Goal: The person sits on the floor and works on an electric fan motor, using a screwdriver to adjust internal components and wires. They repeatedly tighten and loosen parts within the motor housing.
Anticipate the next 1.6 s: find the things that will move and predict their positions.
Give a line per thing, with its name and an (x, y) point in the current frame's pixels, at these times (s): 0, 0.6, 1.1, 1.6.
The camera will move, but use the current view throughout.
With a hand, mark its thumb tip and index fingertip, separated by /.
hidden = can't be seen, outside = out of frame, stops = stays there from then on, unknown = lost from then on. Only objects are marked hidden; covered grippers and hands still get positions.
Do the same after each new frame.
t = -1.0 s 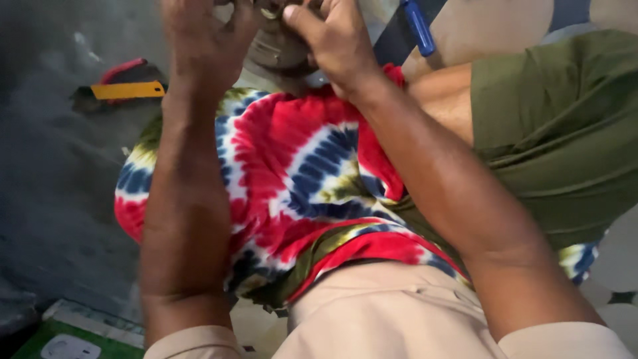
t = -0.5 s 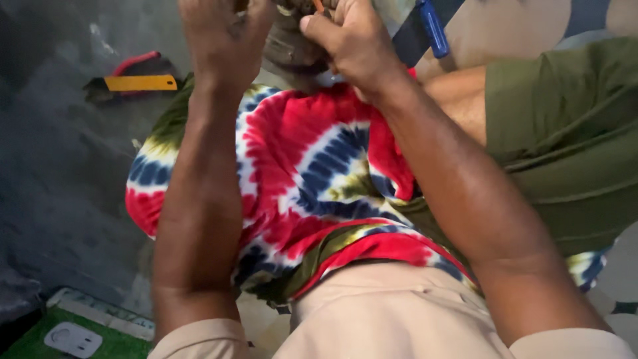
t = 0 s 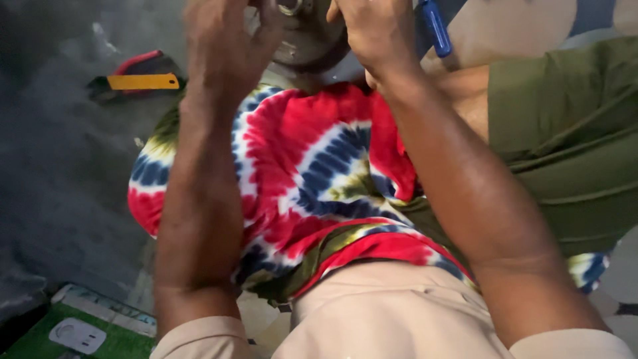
round metal fan motor: (304, 32) (307, 25) (311, 19) (288, 35)
orange-handled screwdriver: hidden hidden outside (315, 37)
left hand: (267, 13)/(260, 4) (251, 2)/outside outside outside
right hand: outside/(339, 23) outside outside (319, 43)/(323, 41)

